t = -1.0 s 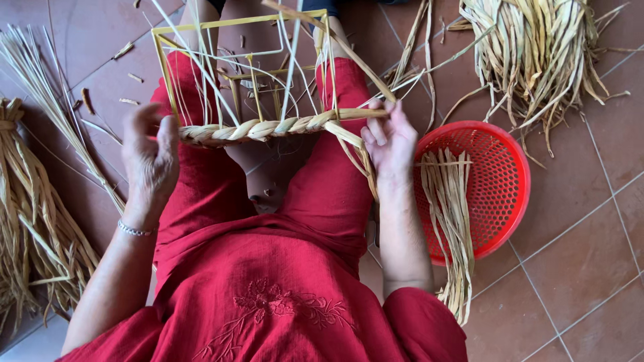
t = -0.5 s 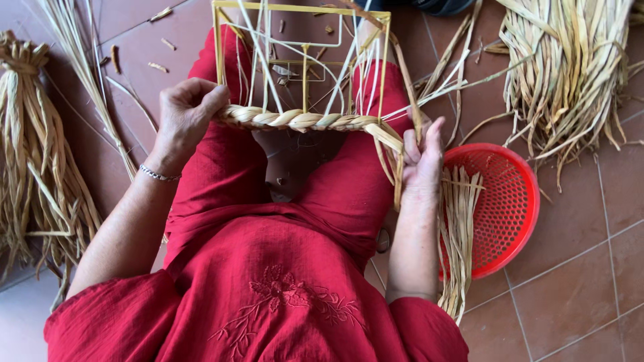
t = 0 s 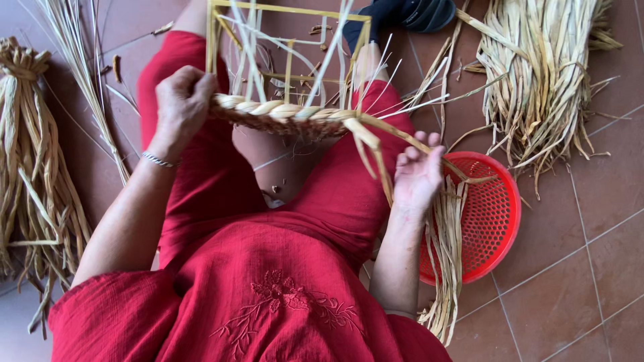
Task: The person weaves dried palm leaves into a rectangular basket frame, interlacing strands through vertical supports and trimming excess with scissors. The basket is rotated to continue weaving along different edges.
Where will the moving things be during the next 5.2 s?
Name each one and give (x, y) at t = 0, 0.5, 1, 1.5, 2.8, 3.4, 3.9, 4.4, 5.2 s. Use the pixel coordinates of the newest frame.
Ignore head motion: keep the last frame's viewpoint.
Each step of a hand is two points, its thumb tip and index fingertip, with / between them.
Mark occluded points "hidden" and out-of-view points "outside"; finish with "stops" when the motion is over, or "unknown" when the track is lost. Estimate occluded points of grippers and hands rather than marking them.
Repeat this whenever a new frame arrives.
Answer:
rectangular basket frame with woven palm strands: (290, 78) (230, 86) (237, 111) (275, 84) (299, 97) (310, 98) (310, 97) (316, 96) (317, 99)
left hand: (216, 65)/(216, 75) (134, 72)/(132, 61) (143, 59)/(107, 45) (111, 44)/(158, 25) (228, 146)/(228, 121) (243, 130)/(239, 109) (228, 124)/(236, 108) (207, 123)/(223, 108) (250, 118)/(238, 109)
right hand: (448, 142)/(437, 129) (339, 133)/(341, 144) (347, 100)/(347, 90) (417, 118)/(435, 104) (360, 174)/(360, 166) (263, 249)/(236, 211) (267, 143)/(264, 116) (272, 128)/(274, 105) (261, 148)/(249, 143)

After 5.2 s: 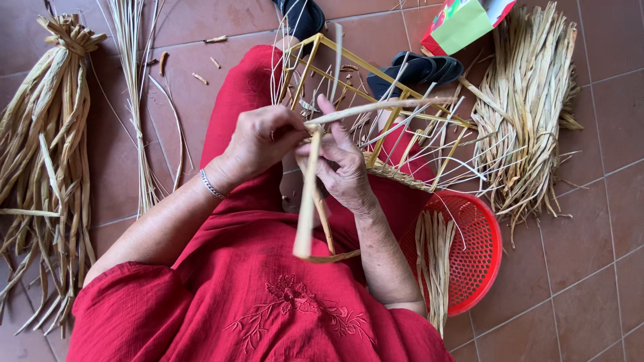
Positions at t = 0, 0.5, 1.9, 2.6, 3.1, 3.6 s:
rectangular basket frame with woven palm strands: (367, 126) (364, 124) (365, 127) (370, 141) (369, 138) (366, 136)
left hand: (307, 132)/(301, 121) (309, 153)/(310, 138) (299, 154)/(298, 139) (295, 155)/(298, 142) (294, 156)/(295, 147) (300, 134)/(298, 129)
right hand: (307, 159)/(301, 152) (314, 158)/(315, 133) (372, 186)/(380, 182) (430, 261)/(408, 241) (340, 190)/(355, 172) (313, 160)/(327, 167)

